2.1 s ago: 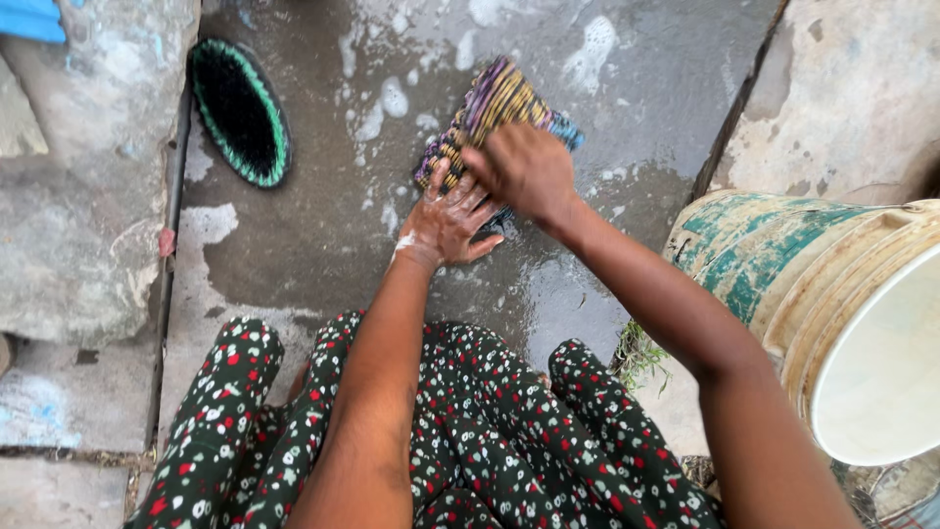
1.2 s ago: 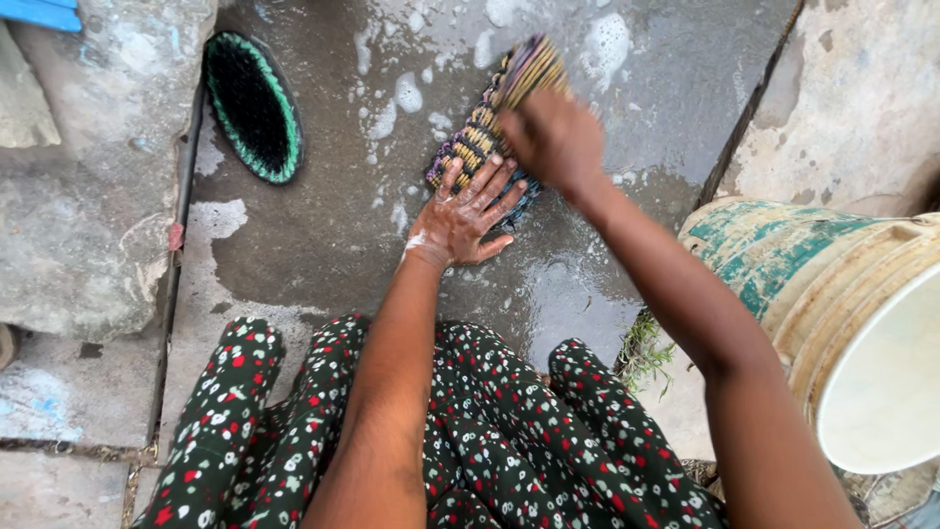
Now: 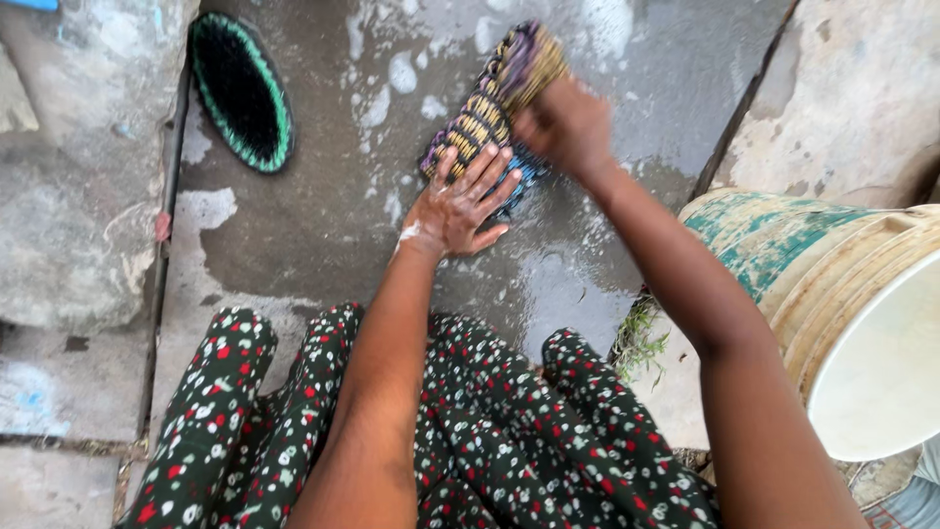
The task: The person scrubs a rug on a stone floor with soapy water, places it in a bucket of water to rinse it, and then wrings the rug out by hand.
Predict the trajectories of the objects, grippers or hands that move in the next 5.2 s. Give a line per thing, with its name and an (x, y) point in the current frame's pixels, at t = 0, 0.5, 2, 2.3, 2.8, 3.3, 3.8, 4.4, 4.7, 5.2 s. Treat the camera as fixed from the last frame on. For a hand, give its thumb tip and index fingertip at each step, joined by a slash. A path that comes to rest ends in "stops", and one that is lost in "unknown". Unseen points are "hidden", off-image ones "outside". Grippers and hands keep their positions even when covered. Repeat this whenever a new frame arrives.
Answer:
multicolored woven rug: (495, 110) (492, 110) (491, 103) (523, 98) (523, 94) (504, 98) (511, 93) outside (567, 47) (535, 102)
left hand: (505, 228)/(516, 171) (504, 227)/(516, 170) (504, 224)/(511, 165) (504, 227)/(511, 165) (502, 221)/(509, 161) (501, 214)/(510, 161) (512, 226)/(515, 159) (516, 235)/(498, 146) (518, 240)/(513, 166) (524, 218)/(498, 175)
right hand: (528, 102)/(542, 104) (523, 99)/(534, 107) (486, 136)/(522, 114) (562, 31)/(600, 32) (552, 26)/(590, 34) (516, 28)/(550, 27) (533, 9)/(575, 8) (581, 41)/(616, 14) (493, 153)/(501, 136) (582, 35)/(598, 29)

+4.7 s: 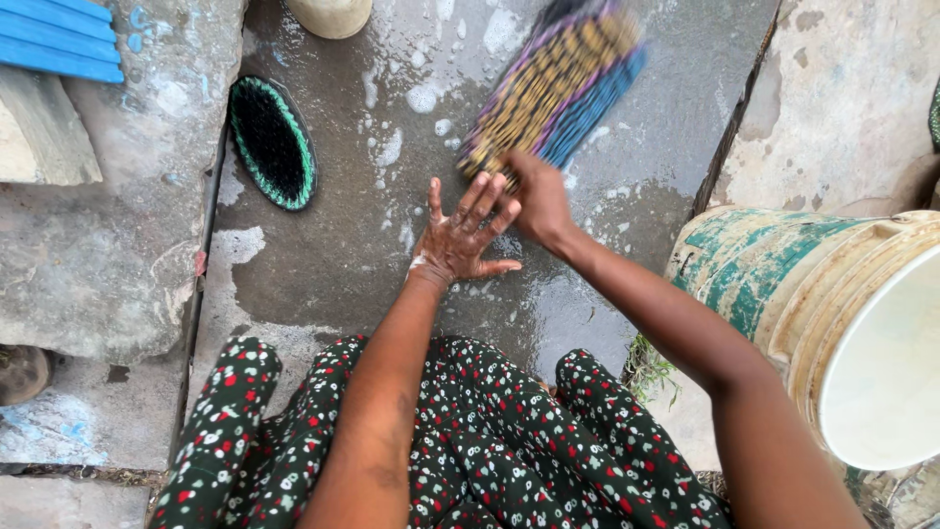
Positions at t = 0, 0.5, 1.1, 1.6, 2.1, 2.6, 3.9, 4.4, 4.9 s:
multicolored woven rug: (555, 91) (528, 142) (499, 163) (515, 154) (513, 159) (526, 119) (519, 153) stops
left hand: (518, 270)/(509, 201) (523, 248)/(497, 210) (521, 247)/(497, 213) (516, 252)/(495, 217) (518, 251)/(497, 216) (517, 253)/(499, 214) (516, 255)/(500, 216) (515, 257)/(499, 216) (516, 256)/(507, 216)
right hand: (491, 189)/(498, 173) (568, 80)/(583, 74) (502, 134)/(530, 116) (539, 97)/(563, 93) (529, 116)/(556, 99) (485, 166)/(515, 152) unknown

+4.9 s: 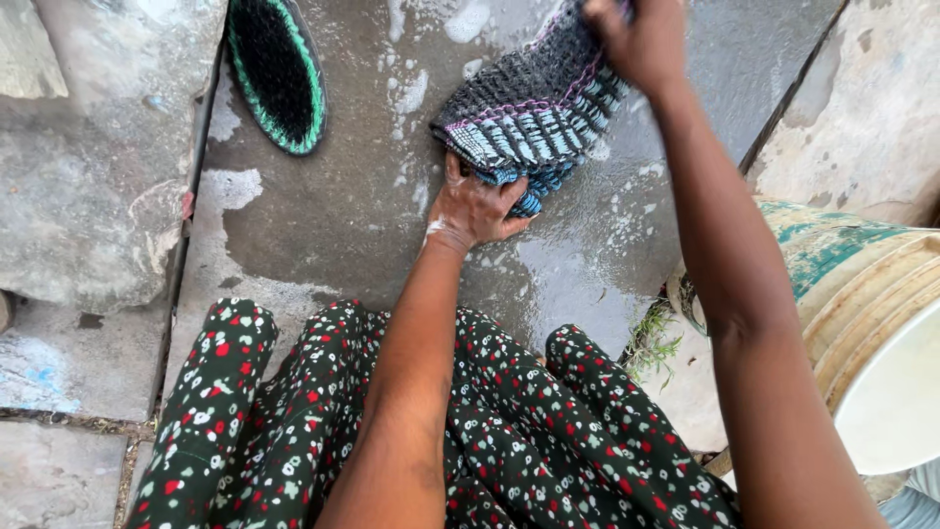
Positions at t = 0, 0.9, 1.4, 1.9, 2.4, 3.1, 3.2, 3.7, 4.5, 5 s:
multicolored woven rug: (540, 110) (551, 111) (559, 98) (557, 98) (555, 94) (559, 96) (557, 94) (512, 120) (563, 96) (576, 81)
left hand: (528, 220)/(523, 176) (527, 220)/(522, 178) (527, 220)/(520, 178) (525, 221)/(518, 178) (526, 220)/(518, 178) (524, 220)/(517, 172) (524, 220)/(517, 172) (524, 219)/(516, 171) (524, 217)/(519, 168) (521, 212)/(523, 151)

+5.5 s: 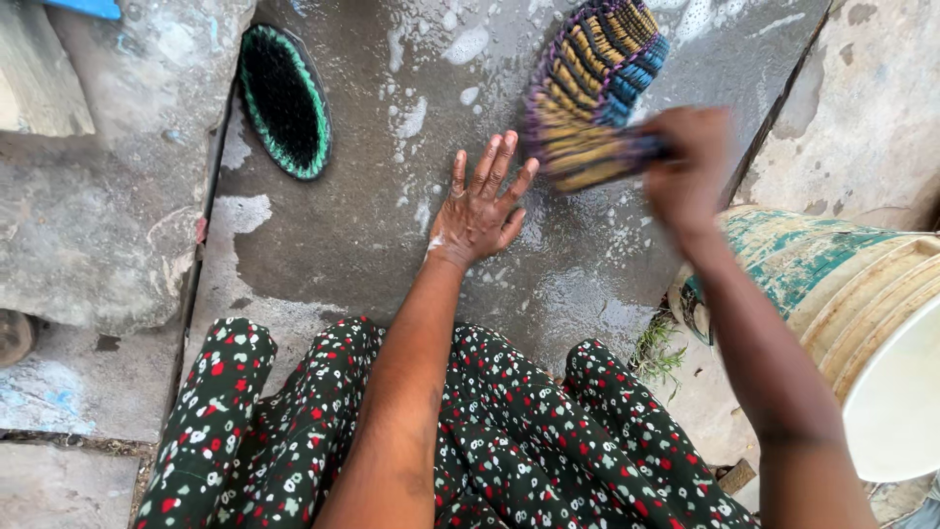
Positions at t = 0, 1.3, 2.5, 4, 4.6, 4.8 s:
multicolored woven rug: (590, 96) (555, 106) (542, 92) (578, 94) (539, 133) (535, 136)
left hand: (522, 211)/(535, 163) (536, 215)/(529, 148) (520, 203)/(515, 156) (543, 238)/(543, 176) (541, 238)/(537, 175) (539, 238)/(532, 182)
right hand: (659, 148)/(647, 137) (619, 75)/(646, 32) (537, 145)/(530, 114) (558, 172)/(551, 158) (564, 103)/(605, 84) (558, 143)/(563, 123)

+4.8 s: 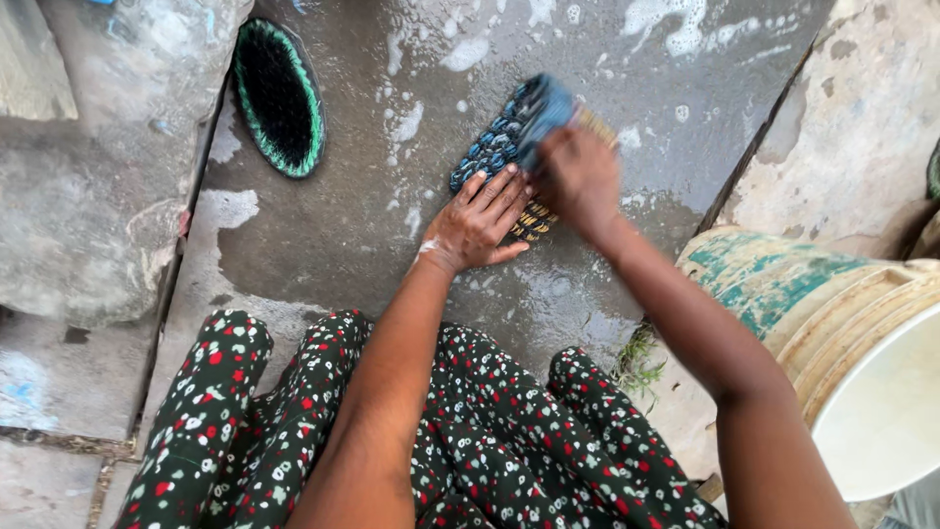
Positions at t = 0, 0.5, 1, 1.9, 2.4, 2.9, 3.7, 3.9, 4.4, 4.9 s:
multicolored woven rug: (526, 147) (529, 144) (531, 142) (535, 138) (549, 129) (538, 122) (520, 110) (538, 111) stops
left hand: (527, 247)/(522, 191) (523, 242)/(516, 197) (525, 242)/(518, 199) (529, 240)/(527, 177) (524, 237)/(527, 176) (530, 238)/(505, 155) (530, 250)/(509, 192) (533, 243)/(506, 184) (523, 245)/(519, 173) (520, 232)/(520, 176)
right hand: (549, 155)/(554, 136) (532, 176)/(539, 149) (523, 192)/(530, 168) (585, 99)/(593, 78) (609, 67)/(634, 42) unknown

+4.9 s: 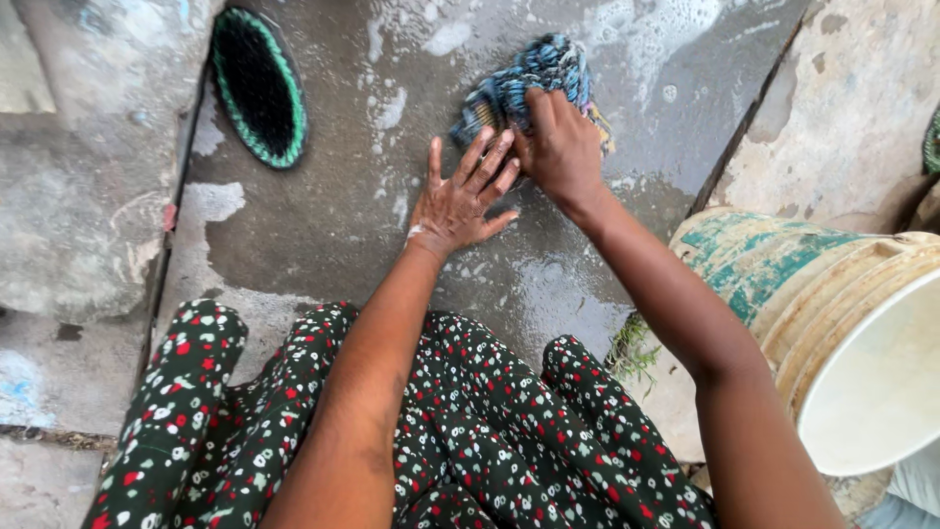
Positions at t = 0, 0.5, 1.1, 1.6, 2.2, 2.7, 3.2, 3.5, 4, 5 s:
left hand: (517, 216)/(516, 158) (515, 212)/(513, 160) (515, 203)/(509, 160) stops
right hand: (529, 124)/(546, 95) (528, 122)/(540, 101) (550, 137)/(558, 117) (554, 128)/(560, 111) (599, 85)/(607, 73) (595, 89)/(601, 68) (609, 79)/(614, 66) (544, 129)/(551, 106) (550, 136)/(558, 119) (536, 133)/(547, 106)

